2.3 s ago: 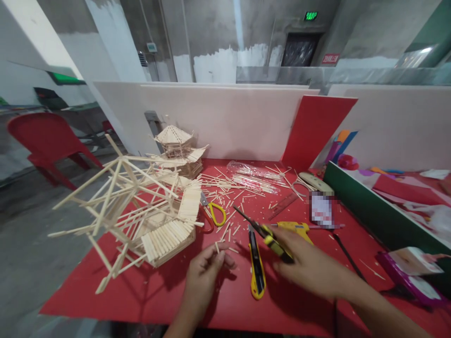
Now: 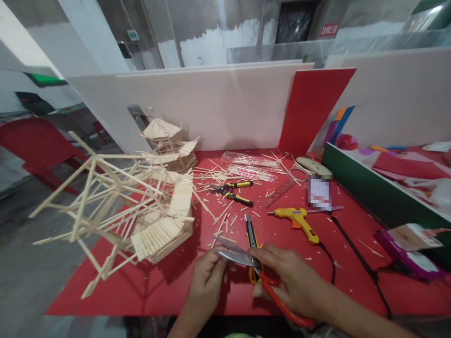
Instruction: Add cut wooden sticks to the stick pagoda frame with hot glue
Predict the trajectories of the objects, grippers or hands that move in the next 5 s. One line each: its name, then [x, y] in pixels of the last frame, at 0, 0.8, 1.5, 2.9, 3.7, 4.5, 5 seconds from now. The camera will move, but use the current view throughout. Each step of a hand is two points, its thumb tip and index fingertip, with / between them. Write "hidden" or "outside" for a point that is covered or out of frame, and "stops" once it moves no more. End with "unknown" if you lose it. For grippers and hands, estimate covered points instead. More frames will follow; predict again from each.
scissors with red and yellow handles: [256, 267] [257, 268] [257, 267] [214, 221] [215, 229] stops
short wooden stick: hidden hidden hidden [194, 271] [125, 276] [120, 260] hidden
left hand: [228, 253]/[231, 269] [232, 252]/[234, 262] [230, 252]/[232, 263] [194, 258]/[196, 266] [118, 285]/[131, 279] [126, 258]/[126, 269] [128, 256]/[129, 260]
right hand: [253, 290]/[248, 261] [257, 292]/[251, 264] [254, 289]/[252, 267] [217, 225]/[219, 221] [137, 294]/[118, 292] [128, 280]/[114, 274] [247, 230]/[245, 220]

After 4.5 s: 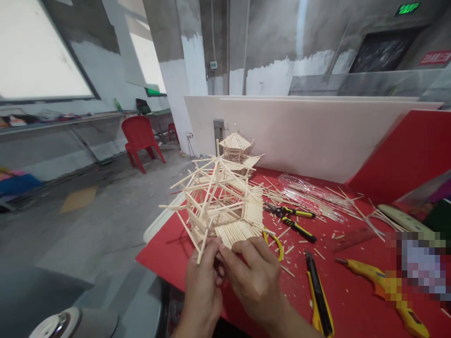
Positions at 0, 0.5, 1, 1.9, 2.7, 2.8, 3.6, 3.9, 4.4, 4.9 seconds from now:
yellow hot glue gun: [381, 284] [381, 284] [341, 264] [257, 221] [240, 221] [239, 221] [236, 222] [235, 222] [249, 243] [247, 244]
short wooden stick: [218, 237] hidden hidden hidden [218, 261] [217, 262] stops
left hand: [222, 237]/[217, 246] [225, 236]/[220, 240] [226, 236]/[220, 242] [223, 239]/[219, 244] [220, 267]/[218, 260] [219, 266]/[217, 260] [215, 263]/[214, 263] [215, 264]/[214, 267] [214, 261]/[213, 268] [215, 260]/[215, 268]
right hand: [227, 257]/[219, 246] [329, 262]/[324, 250] unknown

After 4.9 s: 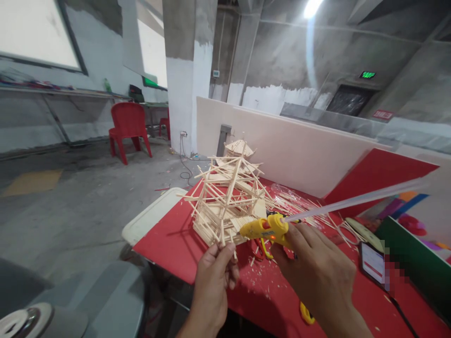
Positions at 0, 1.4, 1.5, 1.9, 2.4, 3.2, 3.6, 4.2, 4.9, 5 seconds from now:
yellow hot glue gun: [268, 228] [289, 253] [281, 247] [267, 241] [272, 238] stops
short wooden stick: [233, 247] [234, 232] [233, 231] [232, 231] [232, 231] stops
left hand: [236, 242]/[232, 251] [244, 234]/[234, 243] [243, 233]/[234, 243] [241, 232]/[232, 243] [241, 231]/[232, 246] [237, 227]/[231, 240] [238, 224]/[232, 234] [239, 223]/[233, 230] stops
right hand: [282, 235]/[281, 228] [289, 262]/[287, 261] [282, 257]/[281, 257] [269, 247]/[274, 252] [277, 248]/[275, 244] [246, 245]/[242, 238] [245, 242]/[241, 236] [247, 241]/[243, 236] stops

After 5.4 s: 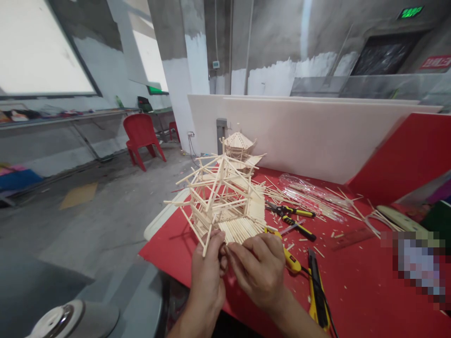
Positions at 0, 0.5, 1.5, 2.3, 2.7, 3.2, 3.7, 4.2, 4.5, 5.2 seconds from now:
long wooden stick: hidden hidden hidden hidden hidden [301, 183] outside outside [239, 336] [233, 315]
left hand: [225, 231]/[220, 236] [224, 245]/[221, 248] [259, 265]/[256, 270] [313, 250]/[306, 276] unknown
right hand: [234, 251]/[230, 245] [256, 260]/[255, 252] [299, 251]/[292, 245] [291, 197]/[293, 194] [285, 191]/[287, 188] [323, 226]/[316, 231] [297, 302]/[279, 273] [252, 297]/[248, 311] [238, 294]/[235, 305] [250, 334]/[232, 331]

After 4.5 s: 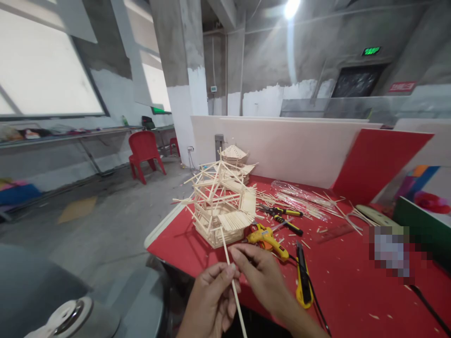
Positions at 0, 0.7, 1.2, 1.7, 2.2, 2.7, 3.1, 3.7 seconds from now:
long wooden stick: [233, 284] [229, 272] [239, 281] [251, 251] [250, 282] [234, 266] stops
left hand: [238, 265]/[238, 276] [229, 252]/[232, 258] [239, 254]/[241, 259] [254, 268]/[261, 269] [224, 248]/[227, 258] [224, 234]/[221, 245] [224, 232]/[220, 244] [224, 230]/[223, 242]
right hand: [232, 255]/[231, 267] [242, 284]/[228, 277] [248, 289]/[236, 282] [264, 285]/[256, 264] [245, 278]/[234, 264] [232, 263]/[222, 253] [232, 261]/[223, 251] [233, 262]/[225, 252]

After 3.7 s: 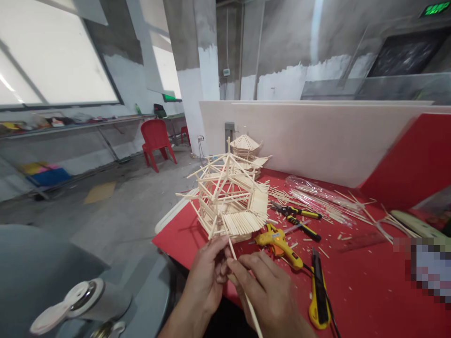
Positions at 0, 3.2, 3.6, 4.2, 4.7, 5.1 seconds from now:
long wooden stick: [242, 277] [232, 245] [231, 245] [259, 260] [288, 275] [278, 265]

